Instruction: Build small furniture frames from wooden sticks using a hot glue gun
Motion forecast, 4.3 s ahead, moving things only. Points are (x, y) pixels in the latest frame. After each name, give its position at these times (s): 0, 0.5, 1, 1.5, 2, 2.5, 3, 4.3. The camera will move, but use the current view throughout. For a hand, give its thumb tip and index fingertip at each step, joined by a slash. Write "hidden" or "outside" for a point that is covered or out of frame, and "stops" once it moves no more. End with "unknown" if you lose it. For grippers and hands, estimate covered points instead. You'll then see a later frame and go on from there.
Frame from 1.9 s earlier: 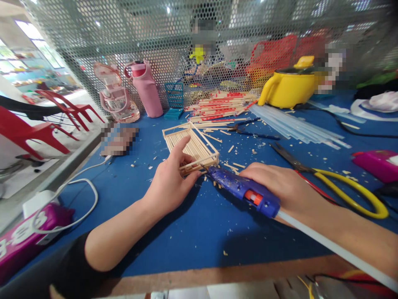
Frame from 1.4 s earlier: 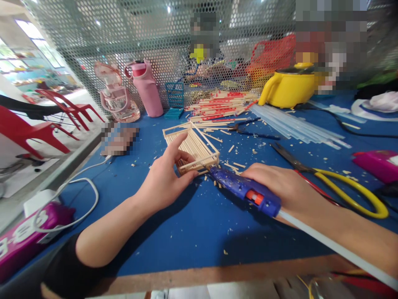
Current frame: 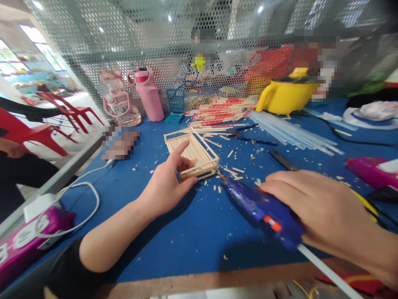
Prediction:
blue hot glue gun: (261, 209) (265, 146) (272, 149) stops
short wooden stick piece: hidden hidden hidden hidden hidden (210, 195) (211, 190) (223, 170)
right hand: (266, 202)/(260, 192) (284, 146)/(271, 142) (299, 190)/(292, 188) (215, 187)/(213, 191) (211, 189)/(208, 194) (214, 192)/(211, 195) (213, 192)/(208, 193) (229, 158)/(227, 160)

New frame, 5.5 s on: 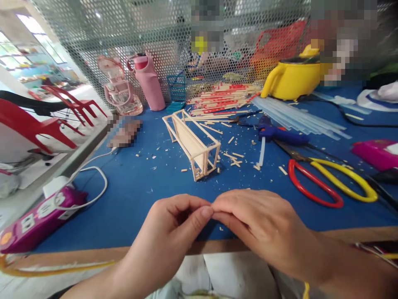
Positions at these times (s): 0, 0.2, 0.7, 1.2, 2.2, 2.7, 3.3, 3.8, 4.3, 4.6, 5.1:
wooden stick furniture frame: (191, 144) (191, 144) (191, 144) (192, 142) (192, 141) (193, 141) (193, 143) (192, 145) (192, 145) (195, 144) (203, 140)
short wooden stick piece: (211, 209) (211, 210) (208, 175) (203, 166) (204, 164) (205, 163) (206, 164) hidden hidden hidden hidden
left hand: (216, 206)/(217, 219) (217, 207)/(216, 220) (201, 184)/(190, 181) (204, 175)/(196, 169) (201, 169)/(201, 170) (200, 169)/(199, 171) (206, 177)/(197, 165) (178, 156)/(178, 154) (181, 164)/(189, 155) (198, 178)/(195, 171) (198, 171)/(196, 167)
right hand: (217, 215)/(215, 220) (215, 216)/(217, 218) (214, 175)/(215, 181) (207, 168)/(209, 171) (205, 167)/(209, 170) (224, 162)/(215, 151) (233, 166)/(213, 139) (241, 154)/(233, 127) (218, 146)/(205, 140) (219, 148)/(214, 148) (222, 168)/(215, 163)

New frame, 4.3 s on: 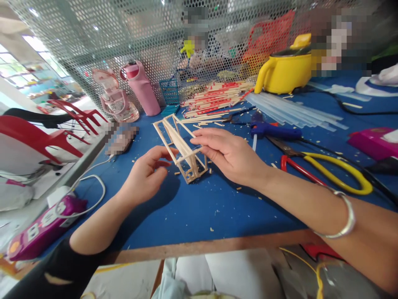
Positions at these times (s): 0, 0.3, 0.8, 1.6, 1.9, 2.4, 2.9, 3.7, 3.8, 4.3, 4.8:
wooden stick furniture frame: (181, 148) (185, 146) (193, 141) (189, 142) (189, 142) (187, 142) (187, 142) (187, 142) (187, 142) (187, 142) (190, 131)
left hand: (171, 168)/(179, 158) (189, 180)/(187, 174) (188, 173)/(187, 169) (183, 169)/(187, 170) (184, 172)/(186, 165) (187, 165)/(179, 147) (187, 167)/(178, 147) (188, 167)/(178, 145) (188, 166)/(178, 146) (189, 179)/(186, 167) (173, 129)/(176, 133)
right hand: (203, 148)/(190, 143) (203, 149)/(200, 150) (208, 169)/(201, 164) (205, 158)/(192, 138) (204, 159)/(194, 146) (204, 160)/(192, 147) (204, 161)/(191, 147) (206, 161)/(190, 148) (205, 161)/(190, 148) (205, 154)/(198, 148) (206, 141)/(211, 148)

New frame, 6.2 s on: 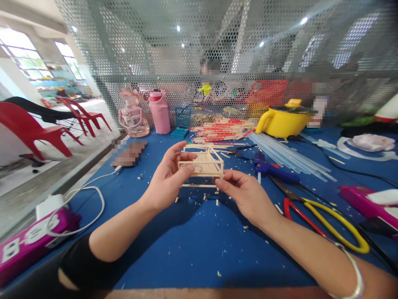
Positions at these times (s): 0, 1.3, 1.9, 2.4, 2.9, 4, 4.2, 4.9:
wooden stick furniture frame: (201, 166) (197, 164) (195, 170) (195, 170) (195, 170) (193, 155) stops
left hand: (197, 166)/(188, 144) (182, 187)/(186, 161) (170, 176)/(180, 159) unknown
right hand: (215, 179)/(222, 186) (212, 181)/(216, 186) (207, 171)/(206, 153) (262, 207)/(243, 161) (224, 190)/(223, 186) (206, 196)/(204, 200) (218, 196)/(217, 202) (198, 205)/(194, 210)

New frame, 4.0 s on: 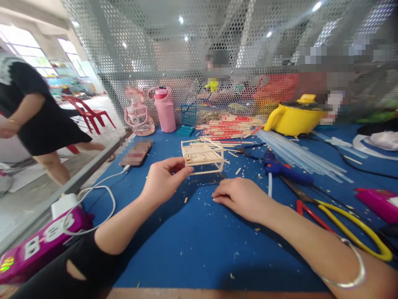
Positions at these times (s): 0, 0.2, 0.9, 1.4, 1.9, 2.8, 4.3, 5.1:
wooden stick furniture frame: (203, 156) (201, 155) (202, 157) (201, 157) (200, 157) (200, 159) (200, 165) (200, 165)
left hand: (193, 169)/(192, 163) (191, 166)/(190, 160) (193, 167)/(191, 163) (191, 167)/(190, 163) (189, 167)/(189, 163) (190, 172)/(189, 170) (221, 195)/(212, 212) (217, 195)/(219, 209)
right hand: (216, 198)/(213, 201) (228, 198)/(227, 204) (208, 207)/(204, 212) (204, 200)/(209, 203) (226, 195)/(234, 200) (204, 197)/(204, 199) (223, 211)/(229, 217) (218, 193)/(213, 197)

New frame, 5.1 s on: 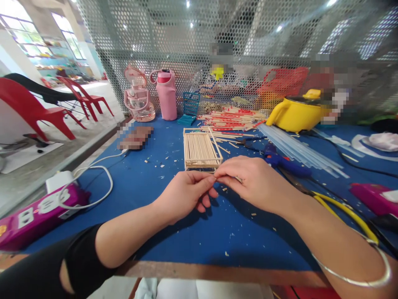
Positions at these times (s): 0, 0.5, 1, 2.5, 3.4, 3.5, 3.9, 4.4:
short wooden stick piece: (215, 176) (214, 173) (208, 164) (207, 163) hidden hidden hidden hidden
left hand: (217, 178)/(218, 191) (207, 180)/(206, 187) (198, 168)/(210, 136) (207, 165)/(207, 140) (197, 170)/(209, 139) (198, 170)/(209, 138) (202, 168)/(209, 135) (207, 169)/(212, 123)
right hand: (219, 176)/(213, 181) (216, 170)/(218, 174) (211, 160)/(211, 164) (209, 161)/(207, 155) (228, 165)/(212, 141) (228, 166)/(211, 141) (220, 170)/(208, 140) (230, 165)/(224, 133)

